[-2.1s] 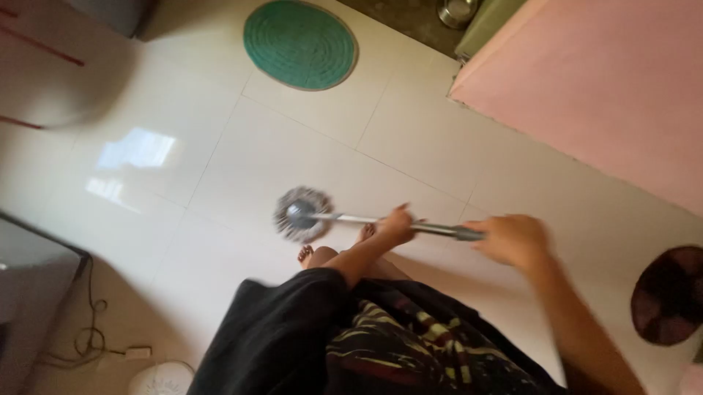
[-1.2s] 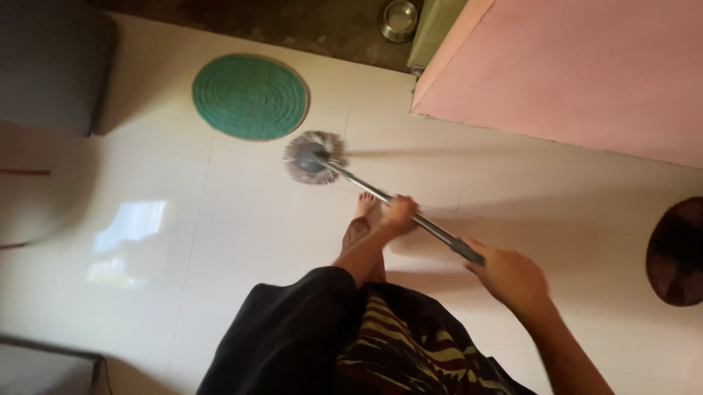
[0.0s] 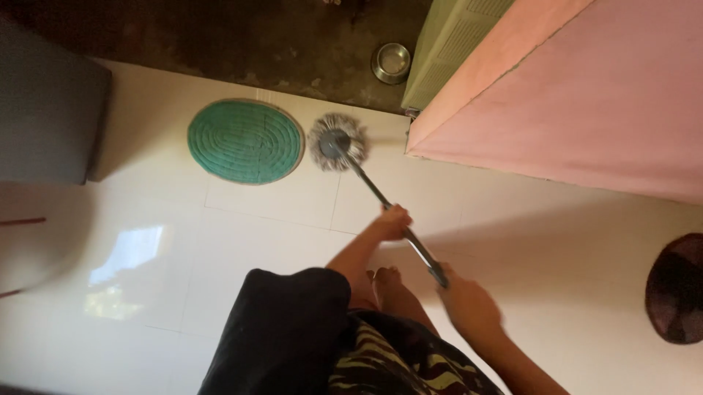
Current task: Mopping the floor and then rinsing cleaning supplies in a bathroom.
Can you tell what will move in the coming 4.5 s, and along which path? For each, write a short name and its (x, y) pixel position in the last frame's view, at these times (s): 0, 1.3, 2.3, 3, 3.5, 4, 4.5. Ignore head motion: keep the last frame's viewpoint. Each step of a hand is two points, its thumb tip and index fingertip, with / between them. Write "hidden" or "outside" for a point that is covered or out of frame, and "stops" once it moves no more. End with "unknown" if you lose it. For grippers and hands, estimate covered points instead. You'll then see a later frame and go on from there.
spin mop with metal handle: (373, 189) (187, 213) (207, 184) (197, 182) (199, 186) (215, 192) (223, 173)
green oval mat: (245, 140) (245, 140) (239, 143) (235, 201) (243, 259) (225, 234) (228, 217)
left hand: (404, 233)/(401, 230) (257, 240)/(255, 233) (291, 170)/(300, 173) (249, 213)/(257, 219) (236, 250)/(240, 257) (225, 233)/(231, 243) (216, 214)/(221, 229)
right hand: (438, 287)/(439, 267) (282, 228)/(272, 211) (289, 178)/(296, 169) (291, 173)/(276, 161) (283, 198)/(276, 180) (314, 224)/(306, 205) (303, 202)/(302, 184)

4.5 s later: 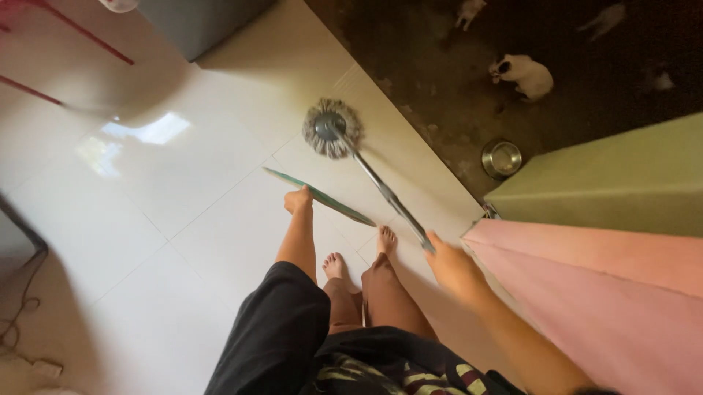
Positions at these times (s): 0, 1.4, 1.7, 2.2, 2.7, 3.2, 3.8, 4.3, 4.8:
spin mop with metal handle: (373, 177) (367, 67) (382, 88) (461, 241) (453, 253) (404, 190) (379, 210) (407, 238) (284, 123)
green oval mat: (321, 197) (334, 187) (332, 189) (348, 205) (335, 214) (301, 218) (311, 238) (325, 233) (328, 197)
left hand: (307, 184)/(299, 197) (323, 181)/(318, 194) (327, 181)/(326, 191) (337, 197)/(329, 209) (329, 208)/(322, 216) (297, 219)/(294, 226) (298, 235)/(297, 243) (306, 231)/(301, 245) (330, 187)/(331, 195)
right hand: (427, 254)/(431, 235) (409, 123)/(409, 106) (430, 164)/(429, 147) (501, 362)/(508, 334) outside/(514, 346) (509, 266)/(474, 228) (469, 291)/(447, 266) (524, 313)/(487, 285) (363, 172)/(341, 156)

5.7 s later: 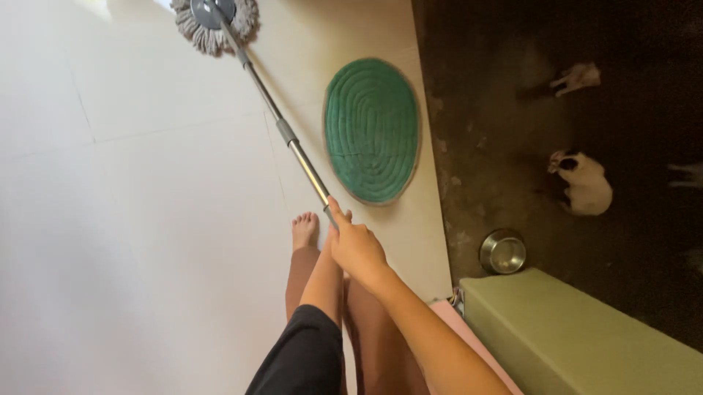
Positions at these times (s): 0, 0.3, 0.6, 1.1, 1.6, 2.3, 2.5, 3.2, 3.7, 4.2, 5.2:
spin mop with metal handle: (271, 105) (279, 118) (301, 169) (276, 247) outside outside (188, 352) outside outside (38, 277) (24, 265)
left hand: (348, 208)/(344, 200) (320, 202)/(290, 182) (336, 239)/(337, 227) (294, 296)/(291, 290) outside outside (205, 375)/(208, 371) outside outside (110, 317)/(102, 304) (75, 297)/(99, 281)
right hand: (329, 234)/(330, 200) (341, 235)/(340, 202) (360, 299)/(357, 267) outside/(306, 366) outside outside outside outside outside outside outside/(30, 380)

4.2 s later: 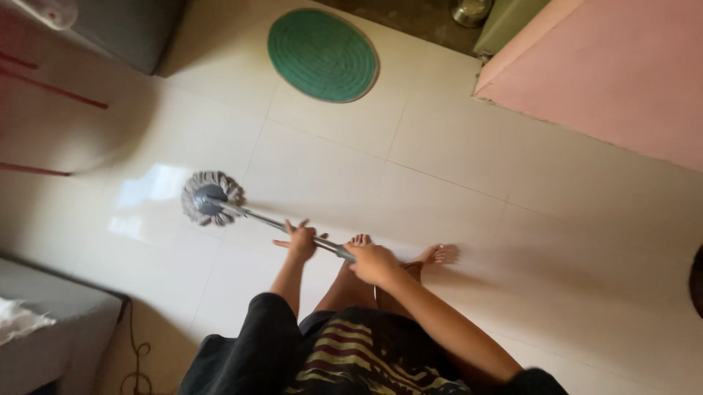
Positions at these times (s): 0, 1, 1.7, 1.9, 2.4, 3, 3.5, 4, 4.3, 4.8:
spin mop with metal handle: (271, 223) (260, 217) (458, 308) (436, 301) (273, 200) (274, 231) (175, 216) (269, 256) (424, 304) (472, 284)
left hand: (326, 237)/(316, 240) (300, 241)/(299, 224) (504, 359)/(497, 348) (478, 337)/(470, 332) (328, 236)/(320, 215) (357, 276)/(350, 274) (235, 235)/(232, 235) (333, 266)/(335, 267) (486, 367)/(484, 357) (502, 317)/(478, 309)
right hand: (354, 266)/(343, 243) (329, 265)/(324, 247) outside outside/(527, 389) (334, 265)/(334, 243) (367, 307)/(357, 270) (244, 253)/(237, 238) (362, 301)/(354, 279) outside outside/(559, 381)

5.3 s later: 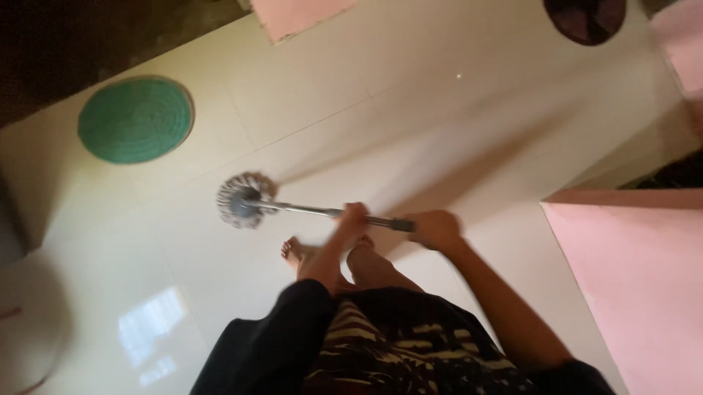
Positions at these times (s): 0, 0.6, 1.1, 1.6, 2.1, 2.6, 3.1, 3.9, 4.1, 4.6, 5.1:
spin mop with metal handle: (316, 211) (393, 137) (301, 68) (446, 36) (380, 45) (469, 99) (549, 43) outside outside outside (645, 76)
left hand: (371, 222)/(366, 219) (445, 174)/(433, 169) (346, 111)/(334, 91) (482, 103)/(484, 93) (425, 81)/(419, 76) (529, 128)/(522, 128) (570, 108)/(562, 102) (543, 7)/(537, 8) (591, 5)/(587, 6) (544, 47)/(544, 44) (575, 132)/(580, 130)
right hand: (410, 238)/(402, 220) (486, 187)/(490, 178) (364, 102)/(366, 99) (522, 91)/(528, 85) (482, 63)/(467, 53) (629, 109)/(611, 89) (657, 98)/(649, 78) outside outside (599, 32)/(607, 32) (639, 81)/(637, 102)

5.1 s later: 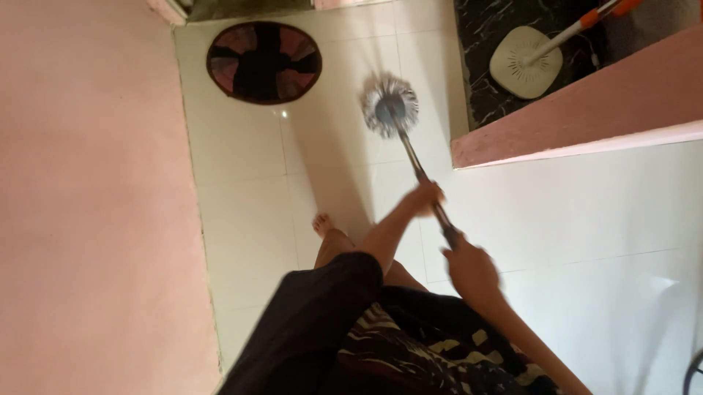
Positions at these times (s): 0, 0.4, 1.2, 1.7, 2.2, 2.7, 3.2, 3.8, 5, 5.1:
spin mop with metal handle: (415, 162) (380, 181) (355, 34) outside outside outside outside outside outside outside
left hand: (434, 207)/(434, 205) (415, 222)/(416, 219) (376, 89)/(374, 88) (348, 11)/(339, 20) outside outside outside outside outside outside
right hand: (444, 251)/(456, 240) (455, 259)/(458, 252) (377, 98)/(389, 100) outside outside outside outside outside outside outside

